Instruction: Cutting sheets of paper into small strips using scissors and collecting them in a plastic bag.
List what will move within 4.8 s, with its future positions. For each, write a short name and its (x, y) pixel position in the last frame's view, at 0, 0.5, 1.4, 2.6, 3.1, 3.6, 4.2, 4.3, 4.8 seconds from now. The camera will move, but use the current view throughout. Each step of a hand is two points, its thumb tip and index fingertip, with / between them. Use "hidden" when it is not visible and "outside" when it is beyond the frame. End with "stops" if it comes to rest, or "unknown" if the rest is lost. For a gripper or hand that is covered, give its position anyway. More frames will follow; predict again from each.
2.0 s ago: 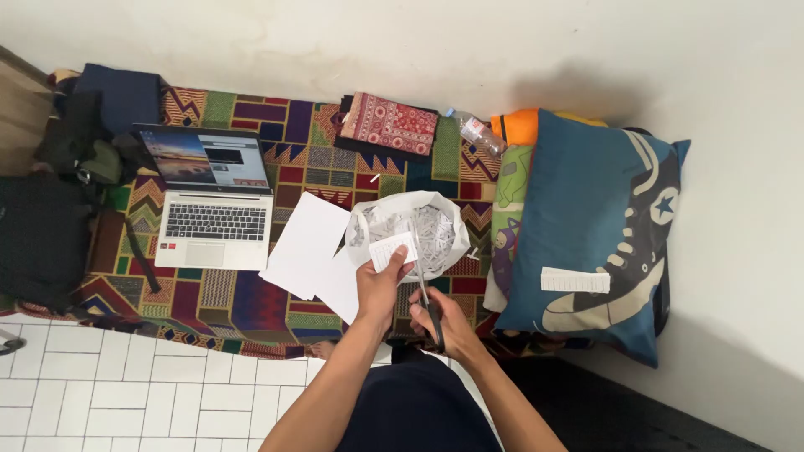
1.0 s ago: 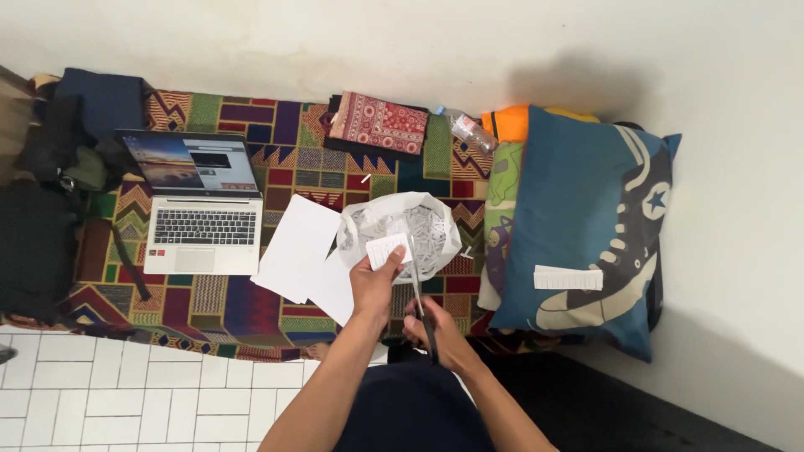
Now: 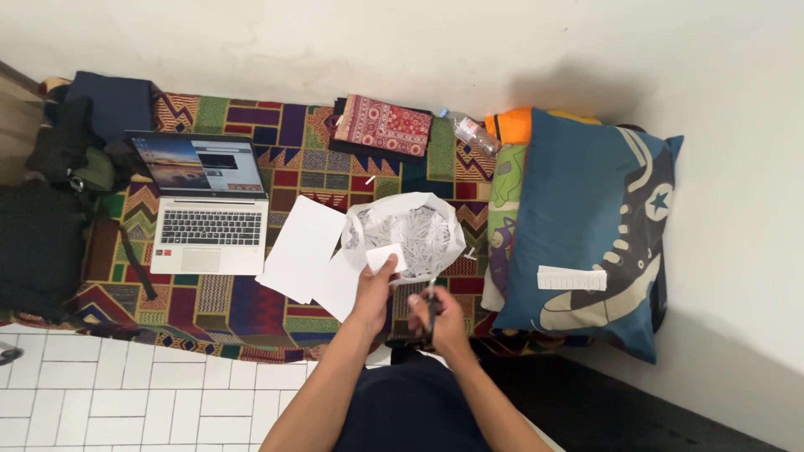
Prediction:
short folded white paper: (384, 259) (389, 252) (393, 253) (392, 253) (400, 250) (402, 250) (396, 245) (397, 246) (402, 254)
left hand: (393, 258)/(398, 258) (397, 255)/(400, 256) (401, 255)/(402, 255) (396, 258)/(402, 261) (404, 254)/(407, 260) (409, 254)/(411, 258) (400, 253)/(402, 252) (400, 253)/(405, 252) (407, 261)/(410, 260)
right hand: (413, 299)/(417, 300) (403, 321)/(412, 294) (411, 312)/(413, 309) (404, 314)/(405, 309) (411, 307)/(414, 308) (410, 307)/(413, 307) (409, 311)/(410, 303) (409, 311)/(409, 301) (413, 308)/(418, 317)

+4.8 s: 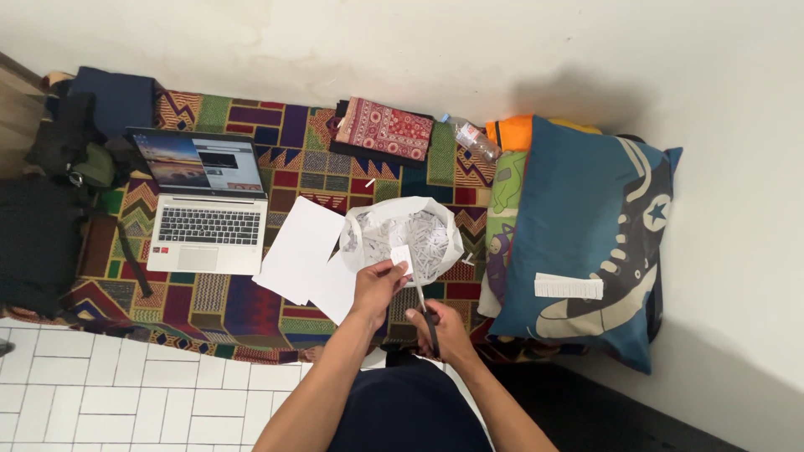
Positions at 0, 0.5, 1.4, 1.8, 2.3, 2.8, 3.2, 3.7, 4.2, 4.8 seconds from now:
black-handled scissors: (423, 305) (426, 305) (454, 257) (441, 268) (416, 302) (416, 309) (421, 306) (419, 308) (420, 313) (479, 317)
short folded white paper: (401, 259) (403, 252) (417, 267) (404, 257) (400, 254) (396, 251) (400, 254) (403, 255) (405, 262) hidden
right hand: (410, 313)/(415, 322) (412, 315)/(411, 309) (427, 276)/(433, 267) (427, 280)/(423, 276) (399, 315)/(402, 296) (402, 323)/(402, 315) (406, 314)/(411, 318) (407, 319)/(405, 314) (405, 321)/(412, 328) (464, 318)/(462, 325)

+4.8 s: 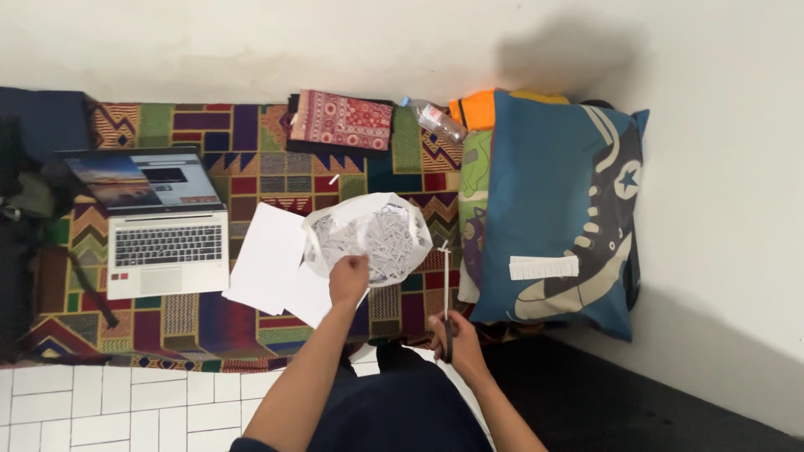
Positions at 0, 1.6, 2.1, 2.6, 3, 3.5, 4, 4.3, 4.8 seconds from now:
black-handled scissors: (447, 314) (468, 277) (505, 281) (541, 285) (568, 288) (586, 303) (522, 302) (466, 277) (406, 262)
long folded printed paper: (544, 267) (544, 267) (544, 267) (544, 267) (543, 270) (561, 283) (490, 276) (422, 276) (323, 302)
small white paper scrap: (334, 180) (334, 180) (348, 168) (366, 153) hidden hidden hidden hidden hidden
small white paper scrap: (443, 249) (443, 249) hidden hidden hidden hidden (404, 300) hidden hidden
left hand: (366, 255)/(362, 262) (341, 181)/(336, 176) (329, 186)/(322, 168) (369, 151)/(367, 152) (410, 308)/(408, 306) (418, 316)/(411, 306) (406, 303)/(405, 297) (363, 263)/(370, 266) (342, 273)/(362, 275)
right hand: (432, 317)/(432, 323) (452, 285)/(456, 281) unknown

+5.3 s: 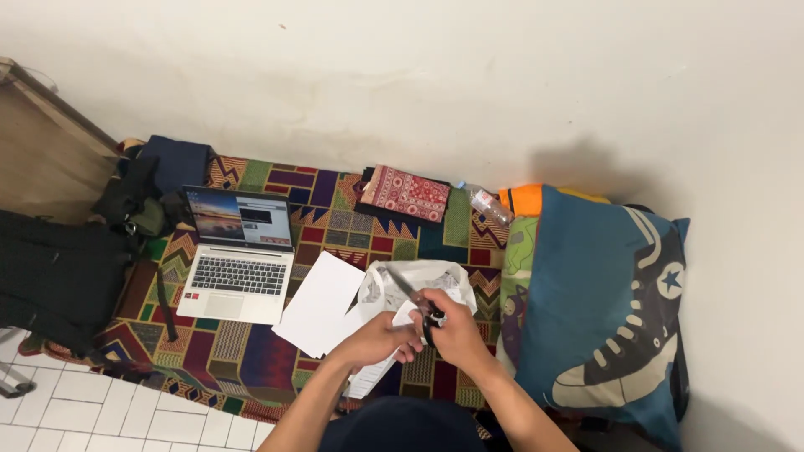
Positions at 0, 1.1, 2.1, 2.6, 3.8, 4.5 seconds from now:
black-handled scissors: (417, 301) (467, 336) (480, 336) (476, 291) (443, 376) (455, 354)
long folded printed paper: (383, 352) (419, 340) (424, 357) (406, 323) (387, 324) (392, 326)
left hand: (416, 332)/(420, 339) (440, 320)/(447, 329) (447, 336)/(450, 342) (427, 359)/(430, 335) (422, 321)/(422, 323) (429, 329)/(427, 333)
right hand: (416, 316)/(420, 296) (466, 360)/(463, 351) (465, 344)/(464, 336) (452, 315)/(460, 304) (432, 390)/(431, 382) (438, 359)/(439, 356)

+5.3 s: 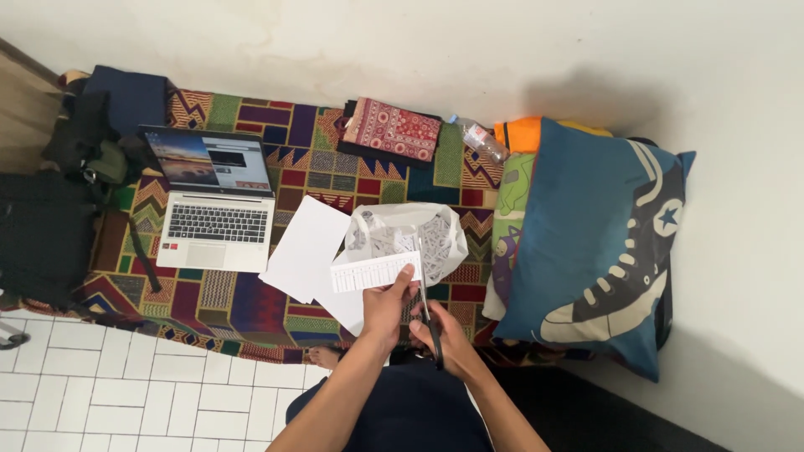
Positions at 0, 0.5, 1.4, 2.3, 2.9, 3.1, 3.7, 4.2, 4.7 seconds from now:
black-handled scissors: (426, 308) (422, 320) (436, 296) (413, 326) (426, 317) (417, 320) (420, 320) (427, 318) (421, 323)
right hand: (413, 322)/(412, 316) (408, 332)/(409, 327) (419, 299)/(422, 293) (399, 341)/(400, 338) (408, 328)/(407, 328) (403, 332)/(403, 327) (406, 335)/(406, 331) (412, 324)/(412, 326) (405, 332)/(409, 335)

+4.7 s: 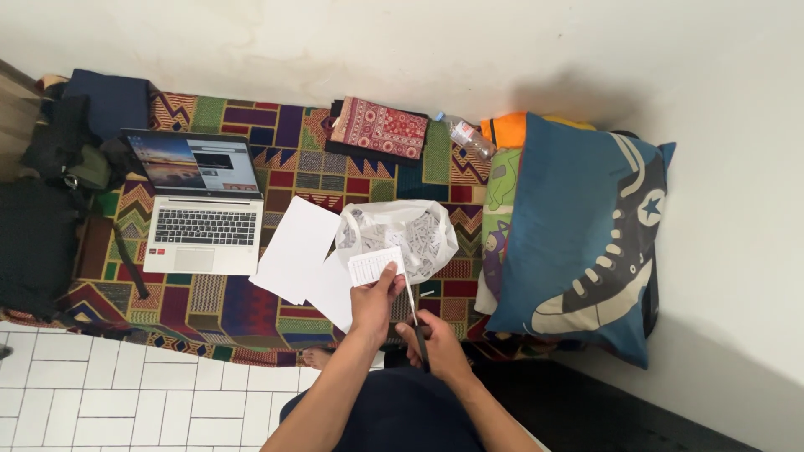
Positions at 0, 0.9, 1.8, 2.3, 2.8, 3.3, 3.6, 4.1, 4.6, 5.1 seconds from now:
long folded printed paper: (376, 265) (378, 259) (374, 258) (379, 260) (379, 258) (384, 261) (386, 257) (395, 261) (400, 265) (398, 266)
left hand: (391, 265)/(393, 266) (380, 261)/(388, 262) (385, 260)/(387, 263) (374, 260)/(387, 264) (378, 258)/(389, 262) (386, 261)/(396, 265) (384, 264)/(392, 268) (396, 267)/(399, 268) stops

